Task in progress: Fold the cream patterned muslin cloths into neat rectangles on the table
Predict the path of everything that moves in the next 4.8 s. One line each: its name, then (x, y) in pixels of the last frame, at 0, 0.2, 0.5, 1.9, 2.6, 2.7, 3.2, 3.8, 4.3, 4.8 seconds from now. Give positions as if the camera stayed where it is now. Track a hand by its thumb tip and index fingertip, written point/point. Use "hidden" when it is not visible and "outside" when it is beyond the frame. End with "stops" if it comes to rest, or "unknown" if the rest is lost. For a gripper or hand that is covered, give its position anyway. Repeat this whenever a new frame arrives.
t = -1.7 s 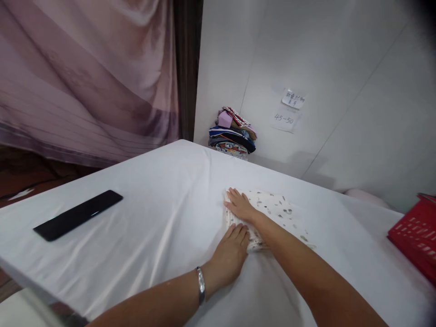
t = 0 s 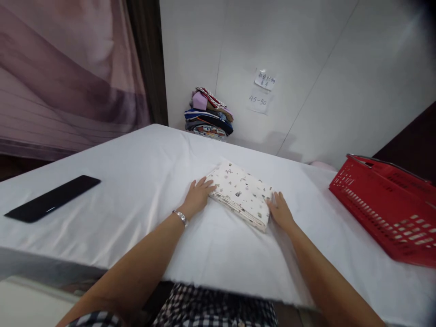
cream patterned muslin cloth: (241, 193) (242, 191) (243, 192) (275, 196) (254, 222) (254, 223) (255, 221) (258, 217) (259, 201) (251, 192)
left hand: (203, 194)/(216, 188) (204, 194)/(216, 188) (205, 195)/(216, 188) (226, 196)/(232, 185) (236, 195)/(231, 198) (234, 194)/(230, 198) (231, 195)/(228, 196) (232, 193)/(228, 197) (230, 191)/(226, 194) (225, 191)/(219, 189)
right hand: (267, 202)/(272, 193) (253, 225)/(252, 208) (257, 227)/(250, 212) (310, 201)/(322, 184) (266, 184)/(266, 175) (261, 187)/(261, 177) (261, 189)/(265, 182) (286, 208)/(289, 202) (289, 185)/(296, 177) (259, 198)/(255, 195)

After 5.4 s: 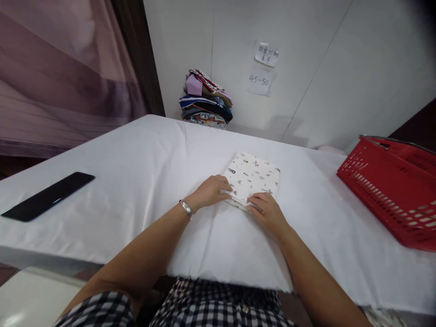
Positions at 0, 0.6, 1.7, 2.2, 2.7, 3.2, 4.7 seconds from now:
left hand: (231, 196)/(234, 194) (230, 191)/(234, 194) (232, 193)/(231, 197) (232, 192)/(232, 196) (230, 193)/(227, 200) (231, 195)/(232, 198) (232, 194)/(232, 195)

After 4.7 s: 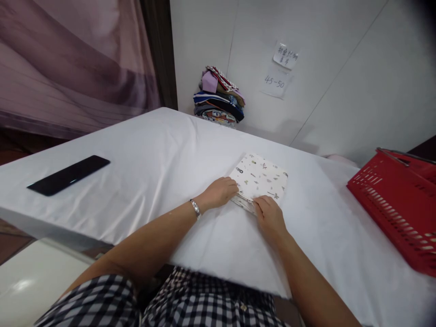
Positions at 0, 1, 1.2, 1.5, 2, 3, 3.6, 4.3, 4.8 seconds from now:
left hand: (238, 193)/(238, 194) (234, 191)/(234, 197) (233, 194)/(236, 197) (233, 195)/(237, 196) (235, 192)/(238, 194) (227, 193)/(238, 193) (238, 194)/(238, 197) (237, 197)/(238, 196) (238, 192)/(239, 195)

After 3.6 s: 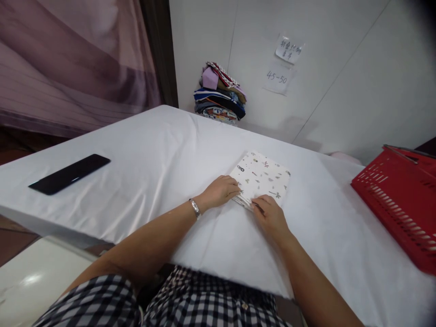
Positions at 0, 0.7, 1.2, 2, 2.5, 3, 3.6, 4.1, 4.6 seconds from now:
left hand: (240, 192)/(239, 195) (238, 196)/(240, 195) (239, 191)/(240, 194) (236, 188)/(241, 189) (244, 195)/(243, 199) (245, 197)/(247, 201) (244, 196)/(247, 199) (247, 198)/(250, 197) (249, 197)/(250, 198)
right hand: (254, 205)/(250, 202) (253, 207)/(250, 203) (256, 203)/(251, 200) (258, 201)/(253, 197) (258, 201)/(252, 197) (259, 200)/(253, 196) (253, 205)/(250, 198) (256, 202)/(251, 199) (264, 210)/(259, 207)

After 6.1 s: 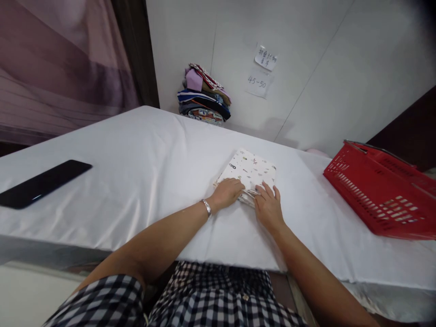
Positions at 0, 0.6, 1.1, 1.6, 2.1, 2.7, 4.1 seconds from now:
left hand: (242, 192)/(243, 192) (243, 193)/(243, 194) (243, 193)/(243, 194) (242, 193)/(243, 194) (246, 195)/(252, 194) (257, 200)/(258, 201) (262, 204)/(261, 206)
right hand: (257, 199)/(254, 202) (258, 203)/(256, 203) (258, 206)/(253, 206) (261, 209)/(256, 202) (265, 208)/(264, 198) (267, 207)/(266, 196) (267, 204)/(264, 196)

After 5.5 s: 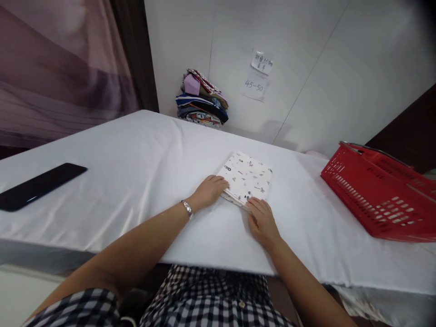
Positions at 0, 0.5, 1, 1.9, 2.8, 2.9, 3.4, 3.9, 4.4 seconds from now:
left hand: (222, 189)/(230, 189) (217, 188)/(226, 184) (222, 190)/(225, 187) (220, 187)/(221, 187) (217, 183)/(220, 186) (218, 184)/(220, 187) (219, 191)/(218, 187) (219, 184)/(216, 190) (218, 184)/(215, 190)
right hand: (251, 216)/(243, 204) (242, 202)/(237, 198) (234, 196)/(232, 196) (235, 197)/(230, 196) (235, 196)/(231, 196) (235, 196)/(231, 196) (234, 201)/(230, 196) (227, 182)/(225, 175) (225, 172)/(225, 164)

